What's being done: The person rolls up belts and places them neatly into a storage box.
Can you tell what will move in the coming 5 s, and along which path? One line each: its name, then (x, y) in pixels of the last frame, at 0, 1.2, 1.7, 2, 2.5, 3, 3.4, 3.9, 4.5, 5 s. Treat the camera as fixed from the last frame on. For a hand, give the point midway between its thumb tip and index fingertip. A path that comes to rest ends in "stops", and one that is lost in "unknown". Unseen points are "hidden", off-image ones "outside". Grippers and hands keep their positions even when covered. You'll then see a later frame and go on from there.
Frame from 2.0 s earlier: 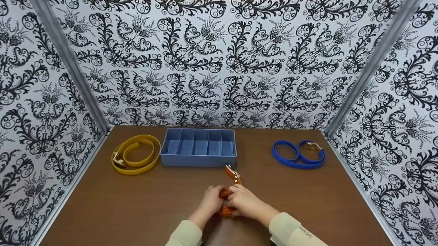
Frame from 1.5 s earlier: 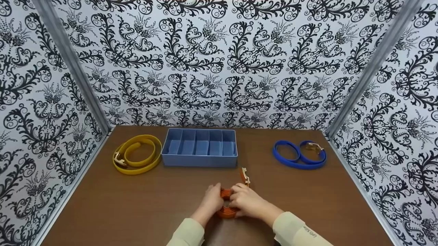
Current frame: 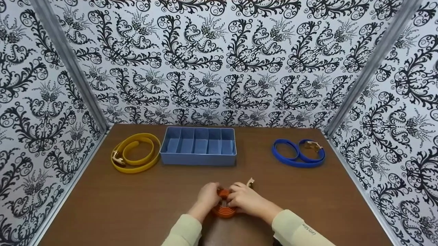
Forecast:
orange belt: (224, 204) (225, 202) (226, 200) (226, 200) (225, 200) (225, 199) (226, 198) (223, 190) (224, 185) (226, 182)
left hand: (222, 196) (222, 193) (223, 194) (224, 194) (220, 196) (224, 206) (223, 203) (219, 196) (221, 191) (222, 190)
right hand: (231, 210) (232, 209) (233, 209) (233, 209) (233, 209) (230, 210) (231, 204) (232, 184) (231, 177) (233, 175)

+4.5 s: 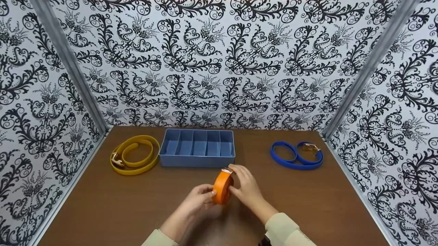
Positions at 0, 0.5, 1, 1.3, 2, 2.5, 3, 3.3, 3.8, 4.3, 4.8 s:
orange belt: (222, 187) (224, 183) (227, 182) (225, 178) (225, 151) (226, 140) (228, 143) stops
left hand: (219, 193) (221, 191) (225, 192) (224, 186) (224, 160) (227, 148) (228, 149) (230, 152) (231, 154) (227, 152) (226, 150)
right hand: (230, 178) (231, 177) (231, 174) (232, 169) stops

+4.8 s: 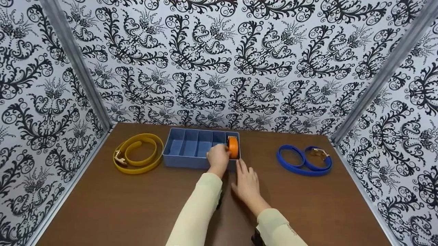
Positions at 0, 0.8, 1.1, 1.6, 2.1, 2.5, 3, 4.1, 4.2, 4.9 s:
blue belt: (304, 163) (304, 163) (304, 163) (304, 163) (304, 163) (304, 163) (304, 164) (292, 175) (289, 176) (272, 186)
left hand: (232, 153) (224, 156) (223, 161) (225, 171) (228, 181) (233, 194) (235, 197) (237, 204) (238, 205) (241, 205)
right hand: (236, 173) (238, 173) (244, 175) (266, 175) (286, 176) (288, 174) (289, 176) (272, 192) (268, 194) (249, 203)

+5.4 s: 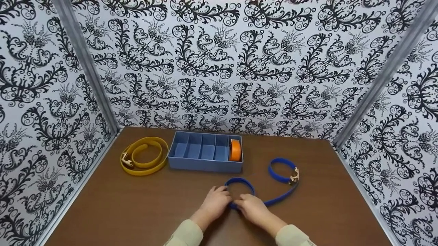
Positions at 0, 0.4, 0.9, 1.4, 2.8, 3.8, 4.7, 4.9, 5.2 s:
blue belt: (265, 190) (260, 191) (256, 190) (255, 191) (253, 192) (254, 197) (256, 204) (255, 204) (256, 200)
left hand: (230, 202) (226, 206) (225, 206) (225, 206) (216, 201) (207, 192) (192, 188) stops
right hand: (237, 206) (234, 209) (235, 205) (235, 206) (226, 210) (240, 221) (265, 217) (269, 215) (275, 208)

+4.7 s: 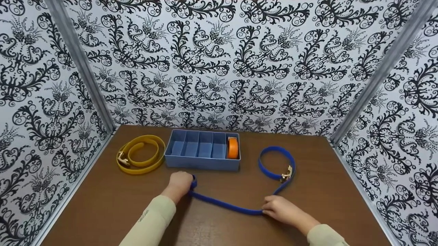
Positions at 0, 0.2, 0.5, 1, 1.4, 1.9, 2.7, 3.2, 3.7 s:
blue belt: (253, 202) (253, 202) (254, 197) (256, 191) (256, 188) (257, 188) (255, 185) (254, 181) (257, 177)
left hand: (189, 186) (187, 186) (188, 189) (192, 196) (193, 198) (193, 197) (195, 196) (199, 197) (205, 203)
right hand: (263, 214) (267, 212) (273, 206) (276, 194) (275, 190) (263, 191) (232, 200) (217, 204) (216, 204)

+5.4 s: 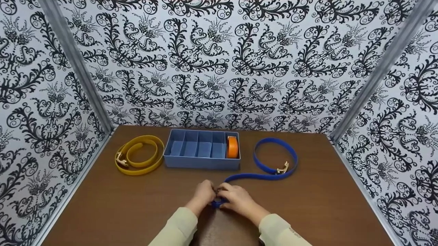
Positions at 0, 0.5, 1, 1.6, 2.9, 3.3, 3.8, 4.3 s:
blue belt: (259, 175) (260, 176) (261, 180) stops

